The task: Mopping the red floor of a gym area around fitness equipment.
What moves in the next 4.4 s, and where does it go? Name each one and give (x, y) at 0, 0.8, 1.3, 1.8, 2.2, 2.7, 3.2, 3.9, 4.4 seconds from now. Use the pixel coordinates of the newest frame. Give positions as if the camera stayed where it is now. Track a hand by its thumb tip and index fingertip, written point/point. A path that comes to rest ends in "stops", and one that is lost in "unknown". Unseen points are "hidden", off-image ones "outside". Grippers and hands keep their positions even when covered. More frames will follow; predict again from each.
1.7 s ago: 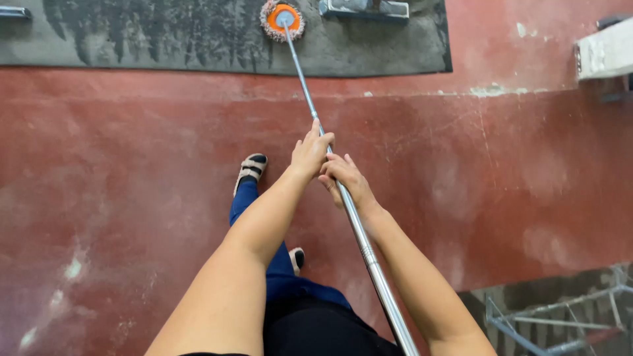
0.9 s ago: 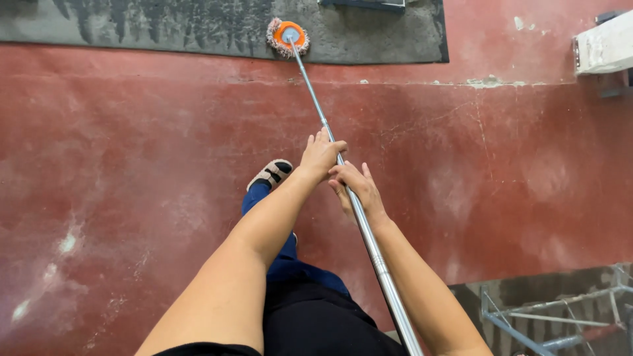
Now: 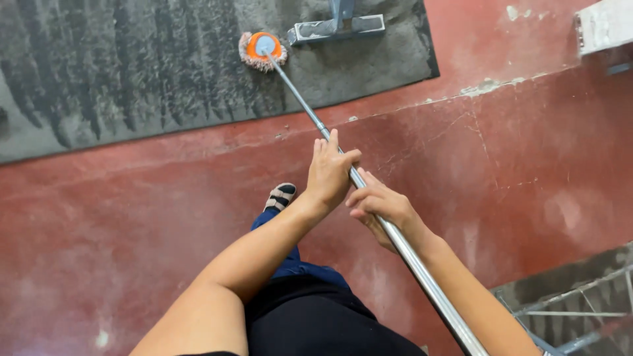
orange round-head mop with metal handle: (323, 131) (325, 108) (319, 92) (304, 43) (347, 95) (389, 136) (390, 101) (406, 61) (424, 90)
left hand: (354, 162)/(356, 163) (345, 135)/(348, 141) (339, 125)/(341, 127) (323, 85)/(324, 84) (364, 129)/(367, 127) (401, 181)/(408, 157) (403, 122)/(397, 123) (419, 96)/(412, 97) (434, 125)/(425, 125)
right hand: (349, 211)/(357, 217) (339, 173)/(346, 181) (330, 157)/(342, 164) (310, 94)/(323, 102) (360, 160)/(369, 157) (423, 233)/(429, 237) (411, 176)/(420, 176) (441, 148)/(450, 151) (441, 172)/(450, 173)

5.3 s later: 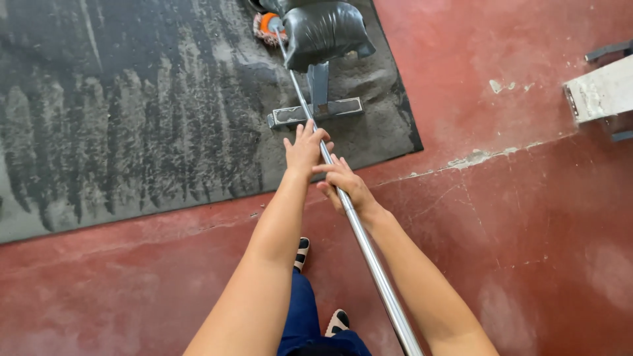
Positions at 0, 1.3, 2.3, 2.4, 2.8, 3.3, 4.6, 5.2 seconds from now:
orange round-head mop with metal handle: (310, 118) outside outside outside (366, 315) (390, 241) (504, 134) (518, 101)
left hand: (330, 145)/(326, 141) outside outside/(361, 350) (362, 335)/(356, 332) (381, 292)/(373, 289) (399, 237)/(403, 225) (491, 135)/(493, 130) (509, 104)/(516, 100)
right hand: (316, 186)/(330, 192) outside outside outside outside (506, 312)/(518, 300) (632, 132)/(631, 124) outside

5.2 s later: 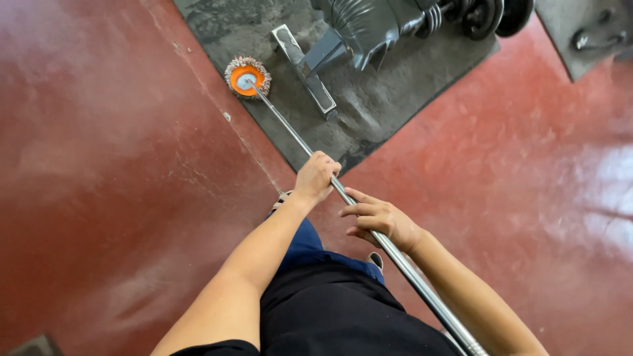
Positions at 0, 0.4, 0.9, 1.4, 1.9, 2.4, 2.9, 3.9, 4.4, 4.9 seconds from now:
orange round-head mop with metal handle: (306, 147) (381, 220) (415, 270) (333, 185) (295, 120) (376, 207) (430, 285) (376, 189) (384, 259) outside
left hand: (331, 182)/(331, 179) (396, 222)/(400, 228) (440, 265)/(424, 270) (351, 186)/(344, 192) (325, 135)/(317, 138) (395, 205)/(386, 206) (438, 274)/(431, 273) (396, 195)/(389, 196) (401, 253)/(394, 251) outside/(443, 354)
right hand: (346, 230)/(363, 232) (461, 327)/(465, 318) outside (385, 275)/(397, 273) (338, 191)/(355, 197) (429, 292)/(442, 301) outside (423, 278)/(432, 282) outside outside

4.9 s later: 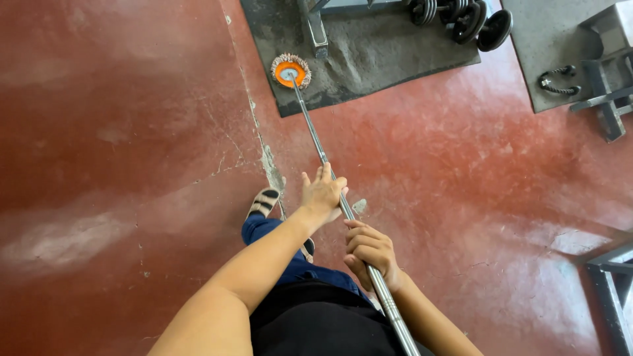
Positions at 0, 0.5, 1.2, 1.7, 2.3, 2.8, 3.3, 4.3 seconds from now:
orange round-head mop with metal handle: (322, 156) (318, 115) (312, 183) (309, 187) (294, 127) (267, 110) (284, 191) (243, 114)
left hand: (346, 190)/(343, 191) (346, 160)/(339, 164) (340, 216)/(323, 221) (331, 207)/(321, 217) (320, 160)/(308, 171) (294, 148)/(280, 160) (312, 226)/(298, 233) (265, 172)/(260, 170)
right hand: (343, 255)/(350, 264) (337, 193)/(344, 210) (318, 295)/(334, 307) (318, 298)/(332, 307) (305, 235)/(315, 246) (250, 200)/(272, 211) (259, 313)/(269, 330) (144, 188)/(138, 216)

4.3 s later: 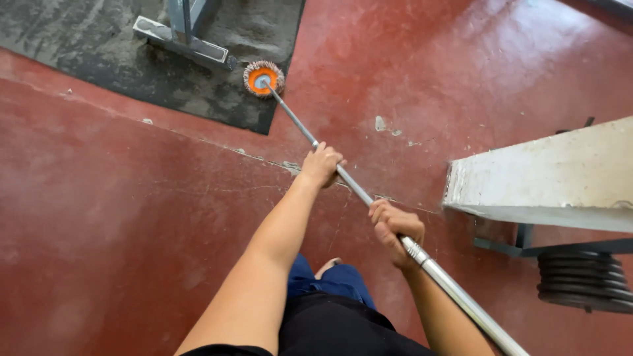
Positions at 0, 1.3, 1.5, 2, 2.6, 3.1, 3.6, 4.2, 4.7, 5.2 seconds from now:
orange round-head mop with metal handle: (313, 140) (232, 115) (220, 100) (237, 59) outside outside (231, 3) (181, 81) (194, 86) (204, 7)
left hand: (344, 162)/(337, 166) (281, 159)/(286, 140) (258, 145)/(253, 131) (258, 102)/(260, 97) outside outside (245, 50)/(257, 50) (201, 126)/(215, 119) (214, 129)/(218, 126) (217, 50)/(221, 52)
right hand: (377, 225)/(387, 244) (218, 253)/(215, 250) (210, 178)/(224, 167) (228, 115)/(246, 111) outside outside (225, 60)/(244, 54) (180, 151)/(204, 138) (201, 148)/(215, 142) (206, 60)/(220, 60)

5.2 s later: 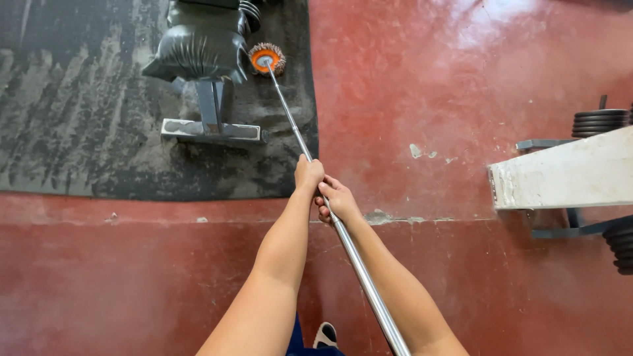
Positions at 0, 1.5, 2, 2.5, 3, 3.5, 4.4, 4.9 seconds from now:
orange round-head mop with metal handle: (296, 130) (252, 249) (255, 174) (239, 166) (279, 240) (280, 191) (274, 56) (289, 19)
left hand: (314, 163)/(310, 160) (277, 279)/(274, 266) (280, 212)/(278, 201) (262, 206)/(258, 194) (306, 285)/(299, 267) (304, 232)/(298, 217) (288, 93)/(286, 90) (305, 56)/(303, 54)
right hand: (322, 184)/(326, 174) (281, 319)/(285, 301) (284, 236)/(290, 224) (267, 229)/(272, 218) (312, 316)/(318, 297) (306, 259)/(313, 248) (291, 108)/(301, 106) (310, 64)/(317, 63)

